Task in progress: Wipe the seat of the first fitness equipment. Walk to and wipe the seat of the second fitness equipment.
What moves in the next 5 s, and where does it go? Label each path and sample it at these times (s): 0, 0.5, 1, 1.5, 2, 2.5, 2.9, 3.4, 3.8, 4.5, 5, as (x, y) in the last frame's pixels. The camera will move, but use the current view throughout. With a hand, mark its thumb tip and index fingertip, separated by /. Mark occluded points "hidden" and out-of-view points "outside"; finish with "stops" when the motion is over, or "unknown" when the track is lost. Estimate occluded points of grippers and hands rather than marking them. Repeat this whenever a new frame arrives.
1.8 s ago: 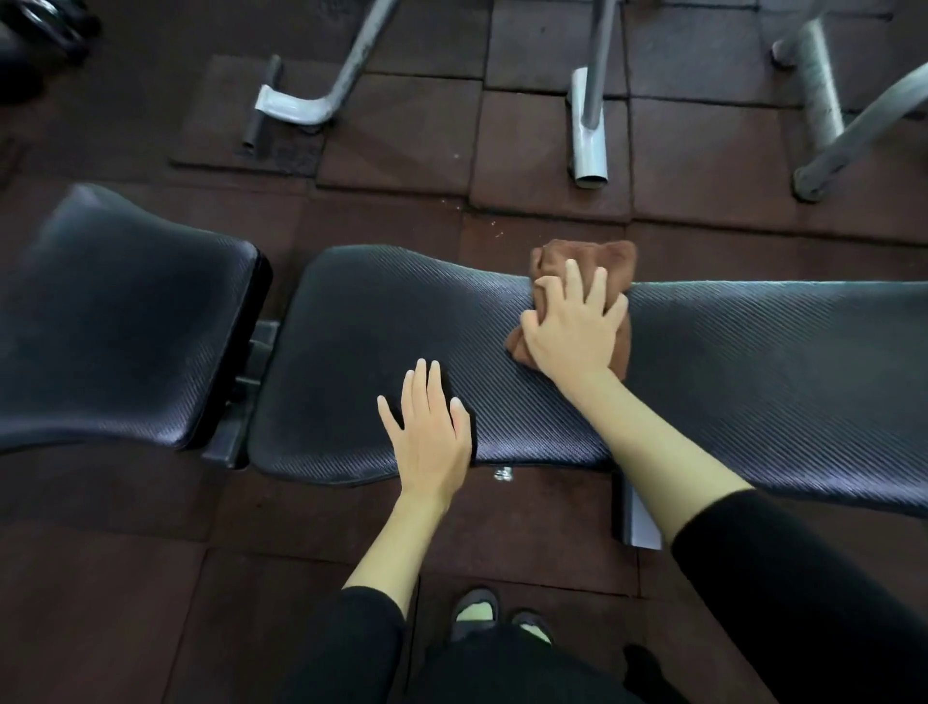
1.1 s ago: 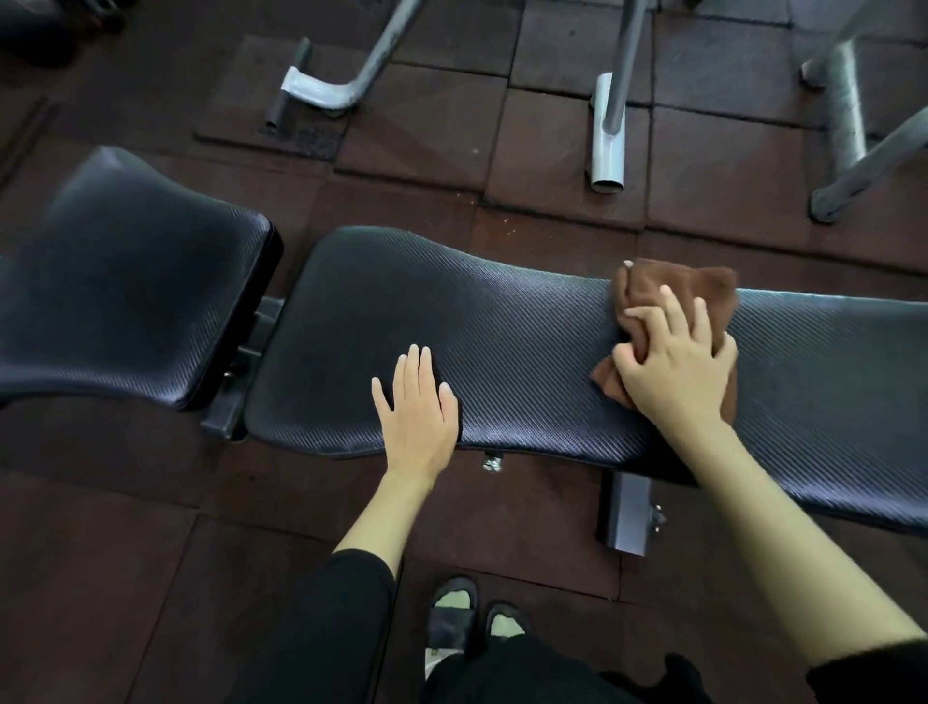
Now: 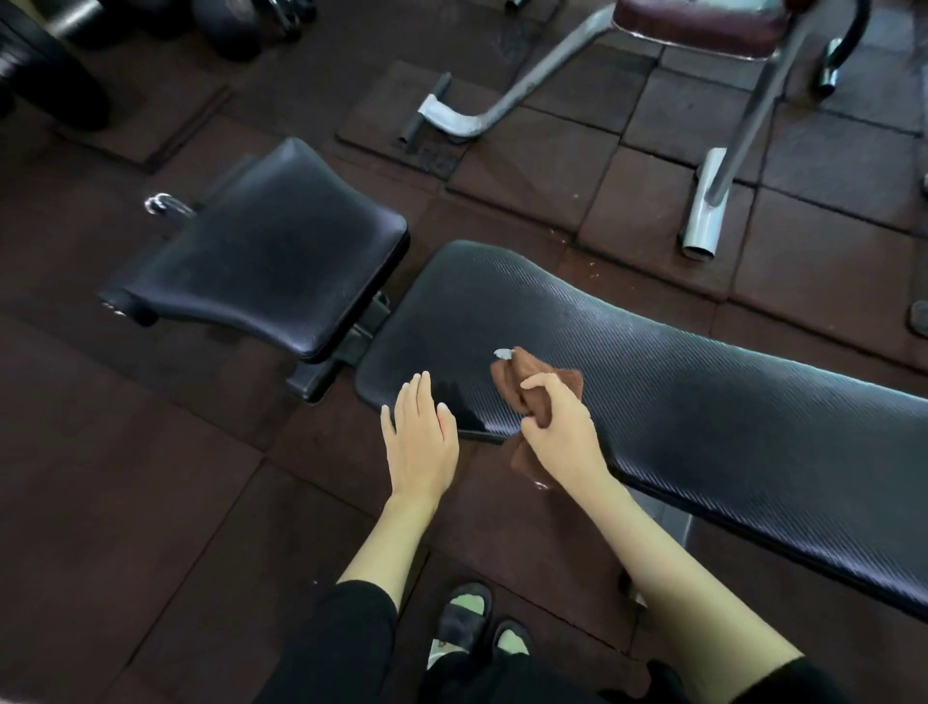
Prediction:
brown cleaning cloth: (536, 406) (409, 383) (21, 357) outside outside outside outside outside outside outside outside
left hand: (437, 406)/(422, 376) (297, 380)/(292, 350) outside outside outside outside outside outside outside outside outside
right hand: (529, 421)/(523, 387) (400, 389)/(389, 315) (12, 365)/outside outside outside outside outside outside outside outside outside

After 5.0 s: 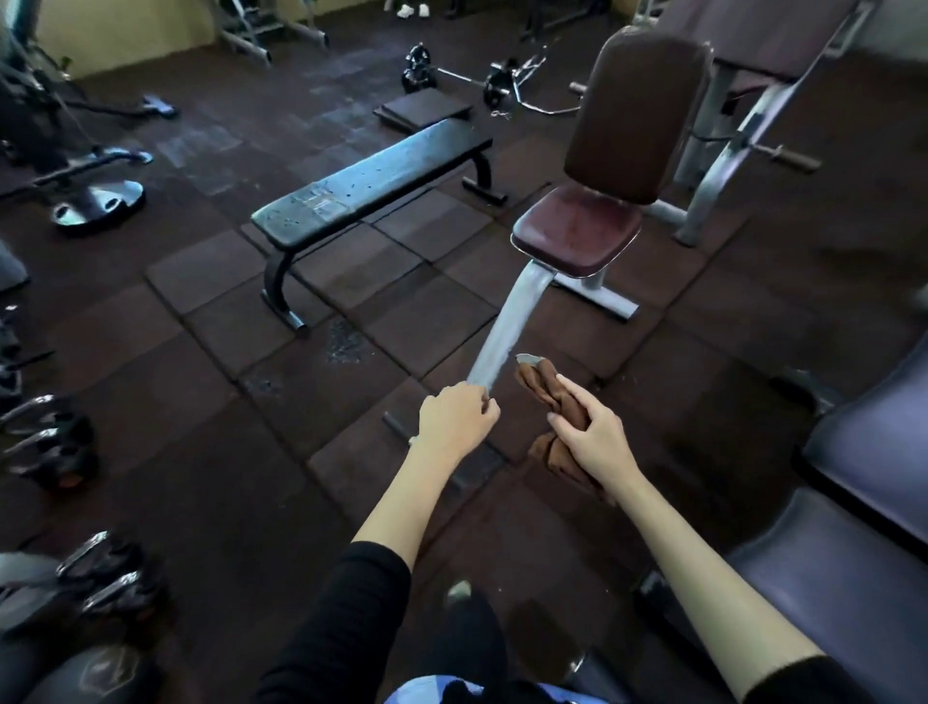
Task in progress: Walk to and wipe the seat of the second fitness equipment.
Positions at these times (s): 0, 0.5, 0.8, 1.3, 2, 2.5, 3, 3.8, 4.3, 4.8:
brown cleaning cloth: (560, 422) (598, 270) (621, 225) (639, 202) (590, 246) (588, 234) (595, 227) hidden hidden (589, 235)
left hand: (489, 398)/(482, 405) (552, 245)/(546, 255) (580, 211)/(571, 221) (603, 212)/(598, 218) (563, 255)/(548, 251) (559, 252)/(541, 247) (556, 252)/(538, 247) unknown
right hand: (551, 419)/(555, 377) (592, 265)/(600, 239) (616, 221)/(620, 200) (639, 203)/(636, 186) (580, 253)/(574, 245) (576, 238)/(569, 231) (583, 231)/(576, 223) unknown

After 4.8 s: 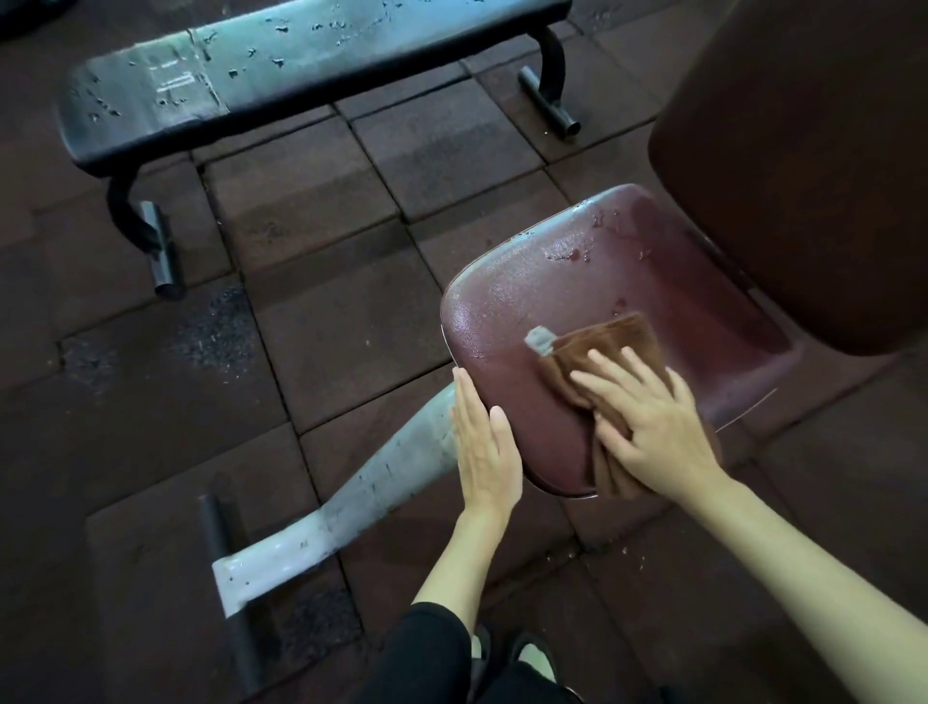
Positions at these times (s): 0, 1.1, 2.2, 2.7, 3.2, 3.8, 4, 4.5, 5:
brown cleaning cloth: (621, 398) (524, 316) (526, 257) (621, 226) (558, 264) (641, 272) (648, 241) (615, 325) (698, 323)
left hand: (491, 406)/(456, 371) (499, 385)/(464, 345) (519, 336)/(482, 296) (521, 332)/(480, 289) (524, 332)/(479, 288) (558, 281)/(533, 249) (570, 284)/(546, 255) (555, 323)/(533, 288) (631, 359)/(611, 315)
right hand: (595, 418)/(572, 371) (506, 336)/(481, 306) (492, 260)/(478, 236) (587, 223)/(587, 195) (529, 276)/(515, 245) (614, 278)/(610, 237) (622, 234)/(630, 201) (581, 335)/(566, 298) (673, 330)/(673, 283)

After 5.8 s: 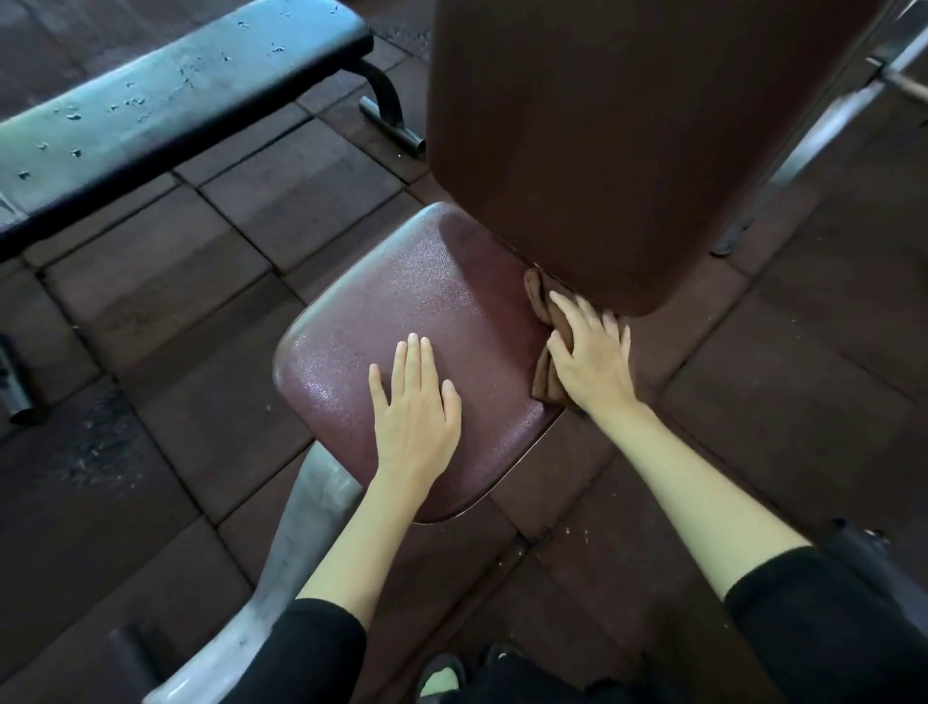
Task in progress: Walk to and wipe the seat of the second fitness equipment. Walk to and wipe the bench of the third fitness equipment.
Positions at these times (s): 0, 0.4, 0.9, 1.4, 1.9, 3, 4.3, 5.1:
brown cleaning cloth: (563, 337) (528, 392) (531, 340) (485, 411) (463, 449) outside hidden outside
left hand: (442, 383)/(418, 345) (420, 393)/(396, 354) (395, 410)/(367, 372) (381, 432)/(351, 394) (356, 460)/(323, 420) unknown
right hand: (555, 335)/(555, 292) (527, 428)/(496, 381) (495, 347)/(495, 301) (464, 438)/(443, 394) (434, 470)/(416, 421) outside unknown

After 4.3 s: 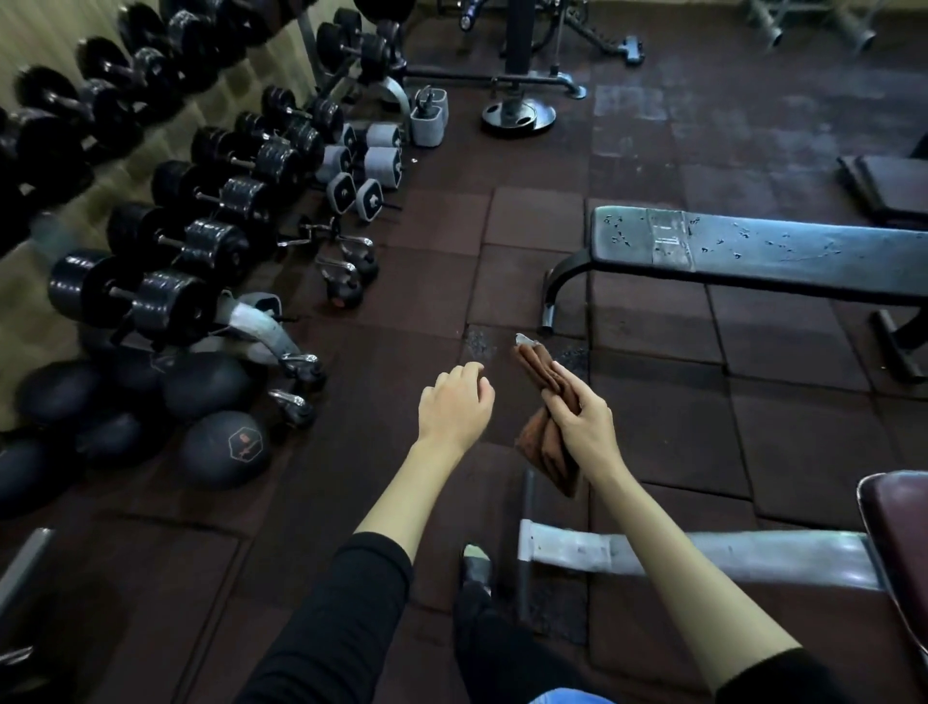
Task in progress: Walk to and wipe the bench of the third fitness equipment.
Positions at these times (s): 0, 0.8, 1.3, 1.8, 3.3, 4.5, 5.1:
brown cleaning cloth: (548, 412) (592, 239) (635, 200) (721, 179) (640, 253) (613, 221) (629, 221)
left hand: (481, 379)/(477, 368) (558, 207)/(548, 221) (607, 165)/(595, 179) (679, 151)/(668, 164) (609, 253)/(598, 247) (603, 248)/(590, 241) (602, 248)/(589, 245)
right hand: (545, 394)/(550, 363) (594, 223)/(607, 209) (642, 183)/(657, 174) (724, 164)/(730, 152) (627, 253)/(627, 244) (601, 223)/(598, 212) (617, 219)/(619, 208)

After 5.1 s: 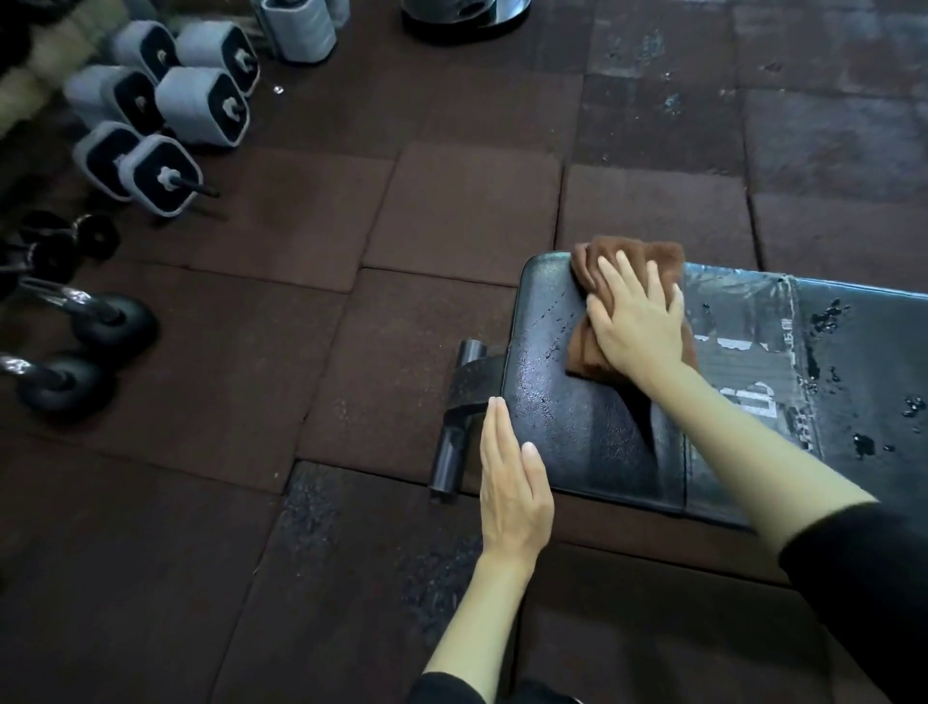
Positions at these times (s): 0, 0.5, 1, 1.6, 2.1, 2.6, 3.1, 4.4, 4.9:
brown cleaning cloth: (629, 308) (571, 400) (557, 425) (575, 460) (688, 413) (635, 327) (726, 394) (764, 437) (812, 457)
left hand: (526, 437)/(496, 400) (521, 459)/(492, 418) (507, 487)/(489, 446) (500, 489)/(487, 447) (553, 452)/(534, 405) (551, 407)/(531, 364) (618, 373)/(599, 334) (656, 429)/(649, 383) (695, 447)/(681, 400)
right hand: (591, 301)/(602, 264) (544, 423)/(519, 378) (520, 446)/(505, 396) (545, 487)/(521, 432) (639, 401)/(654, 356) (596, 325)/(598, 283) (686, 395)/(681, 350) (723, 442)/(715, 389) (762, 450)/(774, 398)

